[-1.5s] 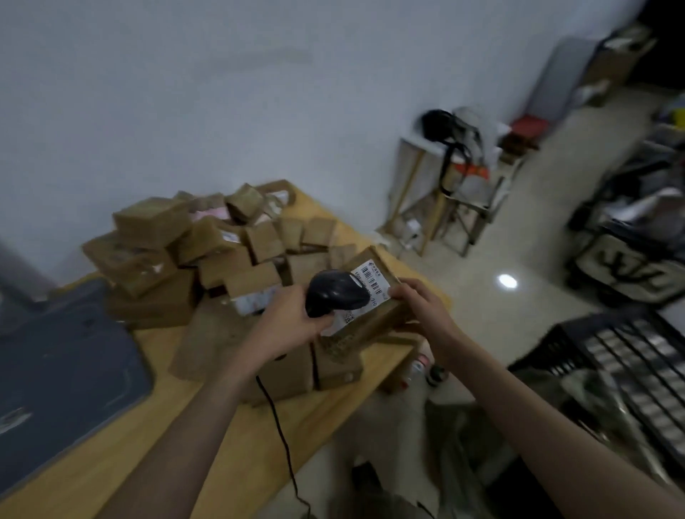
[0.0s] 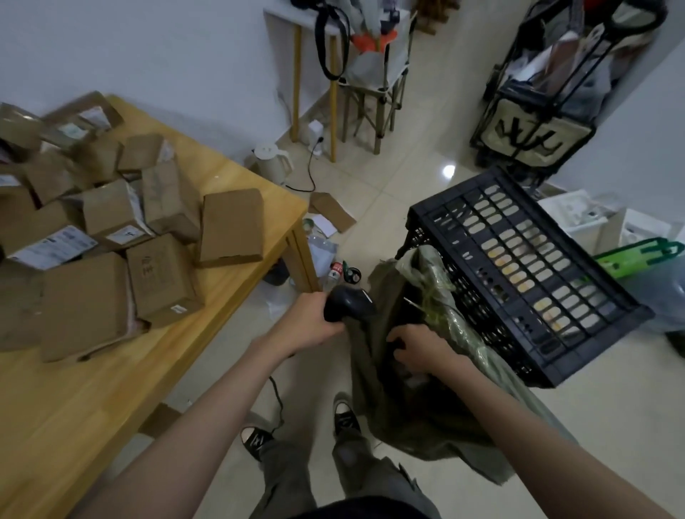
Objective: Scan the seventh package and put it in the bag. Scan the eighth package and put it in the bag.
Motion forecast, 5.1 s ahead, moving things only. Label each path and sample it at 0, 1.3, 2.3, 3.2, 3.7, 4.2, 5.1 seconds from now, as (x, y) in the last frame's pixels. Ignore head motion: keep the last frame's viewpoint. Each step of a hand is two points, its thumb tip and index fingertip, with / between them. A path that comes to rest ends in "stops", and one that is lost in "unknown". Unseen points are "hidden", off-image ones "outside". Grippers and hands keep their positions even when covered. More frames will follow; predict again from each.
black corded barcode scanner: (348, 304) outside outside outside outside outside outside
small brown box with large barcode label: (45, 233) (45, 233) (40, 241) (25, 296) outside outside outside
left hand: (343, 323)/(340, 313) outside outside outside outside outside outside
right hand: (399, 352)/(388, 341) (20, 268)/(17, 251) (63, 231)/(38, 213) (23, 311)/(22, 254) outside outside outside

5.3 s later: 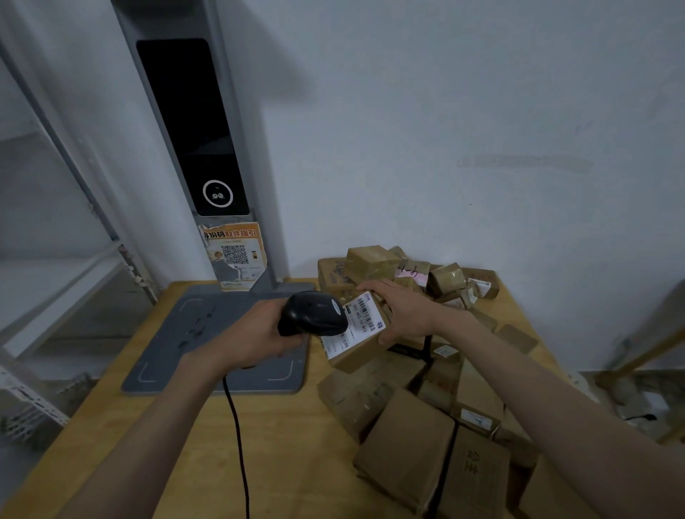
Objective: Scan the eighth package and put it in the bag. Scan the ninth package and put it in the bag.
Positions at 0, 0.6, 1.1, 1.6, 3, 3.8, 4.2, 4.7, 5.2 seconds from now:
black corded barcode scanner: (312, 315) (383, 369) outside outside outside (396, 446) (385, 395) (429, 361) (428, 344)
small brown box with large barcode label: (356, 331) (421, 408) outside outside hidden hidden hidden hidden hidden
small taped box with narrow side label: (478, 399) (478, 399) (478, 399) (478, 399) (478, 399) (478, 399) (478, 399) (482, 379) (473, 376)
left hand: (303, 337)/(311, 323) (370, 390)/(372, 381) outside outside outside (379, 479)/(379, 470) (371, 420)/(373, 411) (423, 380)/(424, 372) (428, 363)/(427, 358)
right hand: (381, 339)/(361, 284) (441, 432)/(444, 363) outside outside outside (504, 501)/(486, 445) (465, 438)/(451, 396) (479, 417)/(476, 368) (468, 401)/(472, 346)

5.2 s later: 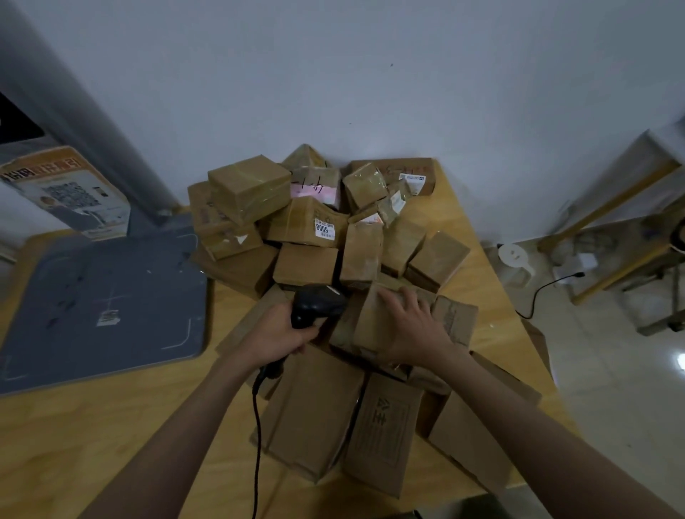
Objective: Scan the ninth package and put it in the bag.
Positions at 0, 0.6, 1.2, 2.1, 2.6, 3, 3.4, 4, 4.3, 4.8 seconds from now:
black corded barcode scanner: (316, 305) (200, 294) (81, 284) (127, 269) (91, 269) (78, 275) (100, 296) (65, 311) (51, 329) (228, 407)
small taped box with narrow side label: (384, 319) (267, 307) (200, 287) (231, 239) (236, 221) (230, 242) (241, 251) (232, 256) (228, 265) (338, 352)
left hand: (315, 330)/(314, 324) (241, 321)/(231, 298) (132, 313)/(124, 294) (163, 296)/(159, 269) (124, 315)/(119, 263) (100, 318)/(68, 293) (113, 335)/(92, 294) (84, 346)/(42, 321) (68, 362)/(24, 342) (210, 448)/(233, 416)
right hand: (373, 356)/(381, 286) (233, 370)/(275, 264) (179, 320)/(229, 252) (182, 304)/(254, 251) (233, 283)/(255, 211) (241, 287)/(229, 205) (250, 291)/(232, 206) (241, 301)/(223, 215) (239, 312)/(217, 224) (331, 433)/(348, 334)

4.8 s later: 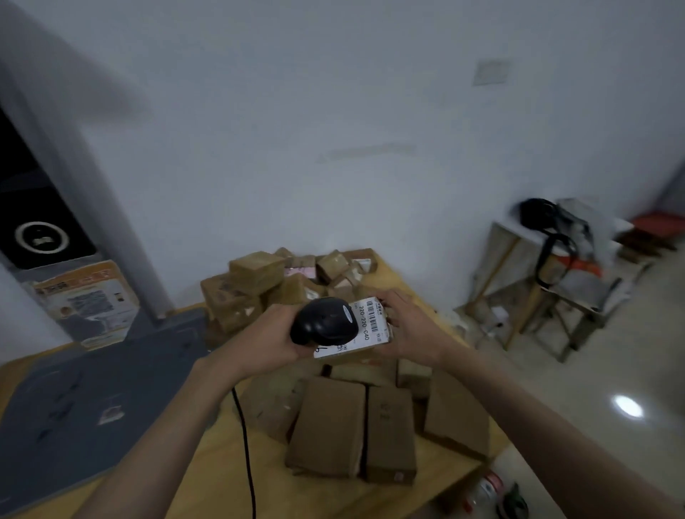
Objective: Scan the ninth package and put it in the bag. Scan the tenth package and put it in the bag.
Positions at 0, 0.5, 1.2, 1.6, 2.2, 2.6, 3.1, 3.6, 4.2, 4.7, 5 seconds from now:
black corded barcode scanner: (323, 323) (487, 430) outside outside outside (374, 472) (296, 419) (312, 396) (296, 387) (285, 428) (281, 424)
small taped box with narrow side label: (359, 329) (520, 436) outside outside hidden hidden hidden hidden hidden hidden hidden
wide brown box with blue-marked label and red-printed tape: (327, 426) (327, 426) (327, 426) (327, 426) (327, 426) (327, 426) (327, 426) (337, 431) (331, 417) (325, 445) (322, 435)
left hand: (316, 349)/(326, 329) (477, 460)/(488, 445) outside outside outside (377, 502)/(380, 486) (296, 446)/(296, 436) (317, 414)/(316, 411) (304, 404)/(302, 393) (297, 449)/(297, 433) (293, 447)/(294, 440)
right hand: (371, 350)/(367, 298) (528, 464)/(535, 394) outside outside outside (435, 487)/(430, 464) (361, 438)/(372, 435) (351, 425)/(361, 419) (357, 374)/(364, 384) (340, 420)/(350, 408) (344, 426)/(349, 389)

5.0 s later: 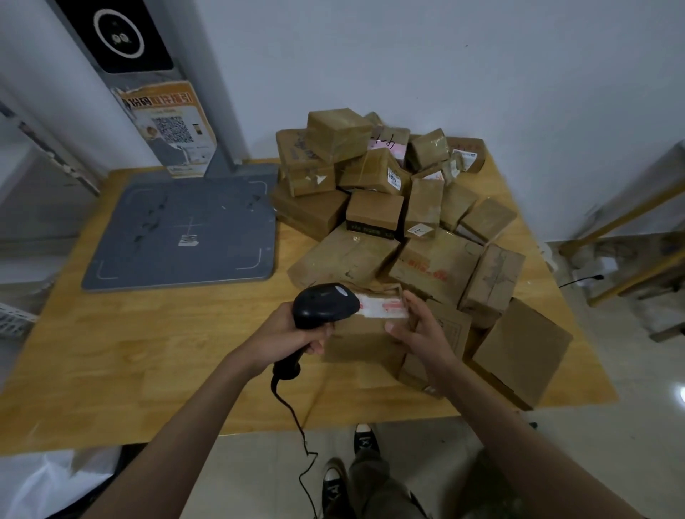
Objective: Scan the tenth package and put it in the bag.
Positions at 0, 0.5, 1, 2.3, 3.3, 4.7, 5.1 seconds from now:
black corded barcode scanner: (323, 306) (317, 375) (283, 354) (271, 334) (312, 320) (301, 330) (296, 324)
wide brown box with blue-marked label and red-printed tape: (362, 326) (359, 351) (345, 363) (327, 341) stops
left hand: (330, 332)/(332, 325) (315, 404)/(324, 384) (278, 383)/(288, 360) (264, 359)/(272, 339) (297, 342)/(295, 336) (303, 353)/(300, 348) (299, 348)/(297, 346)
right hand: (387, 328)/(403, 293) (385, 350)/(391, 347) (361, 347)/(374, 342) (345, 375)/(362, 327) (361, 351)/(364, 343) (349, 347)/(364, 337) (349, 343)/(362, 342)

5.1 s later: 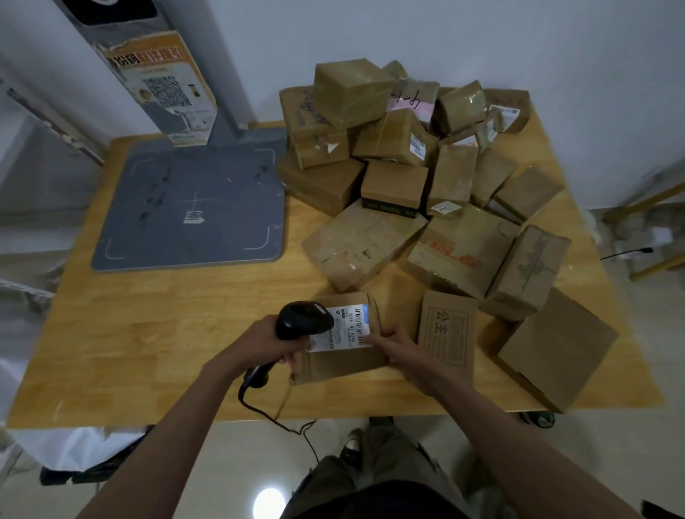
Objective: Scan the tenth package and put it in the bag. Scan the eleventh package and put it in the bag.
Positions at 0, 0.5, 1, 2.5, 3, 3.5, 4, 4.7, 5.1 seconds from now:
black corded barcode scanner: (303, 320) (352, 317) outside outside outside (510, 490) (429, 347) (434, 259) (429, 247)
wide brown box with blue-marked label and red-printed tape: (340, 338) (400, 353) outside outside hidden hidden hidden hidden hidden
narrow taped brown box: (527, 272) (527, 272) (527, 272) (527, 272) (527, 272) (527, 272) (527, 272) (524, 272) (550, 256)
left hand: (306, 346)/(304, 344) (347, 353)/(351, 337) outside outside outside (481, 513)/(490, 499) (413, 375)/(412, 368) (431, 286)/(429, 276) (423, 274)/(422, 273)
right hand: (361, 339)/(376, 335) (438, 370)/(457, 342) outside outside outside outside (515, 377)/(520, 372) (503, 266)/(559, 250) (537, 256)/(607, 238)

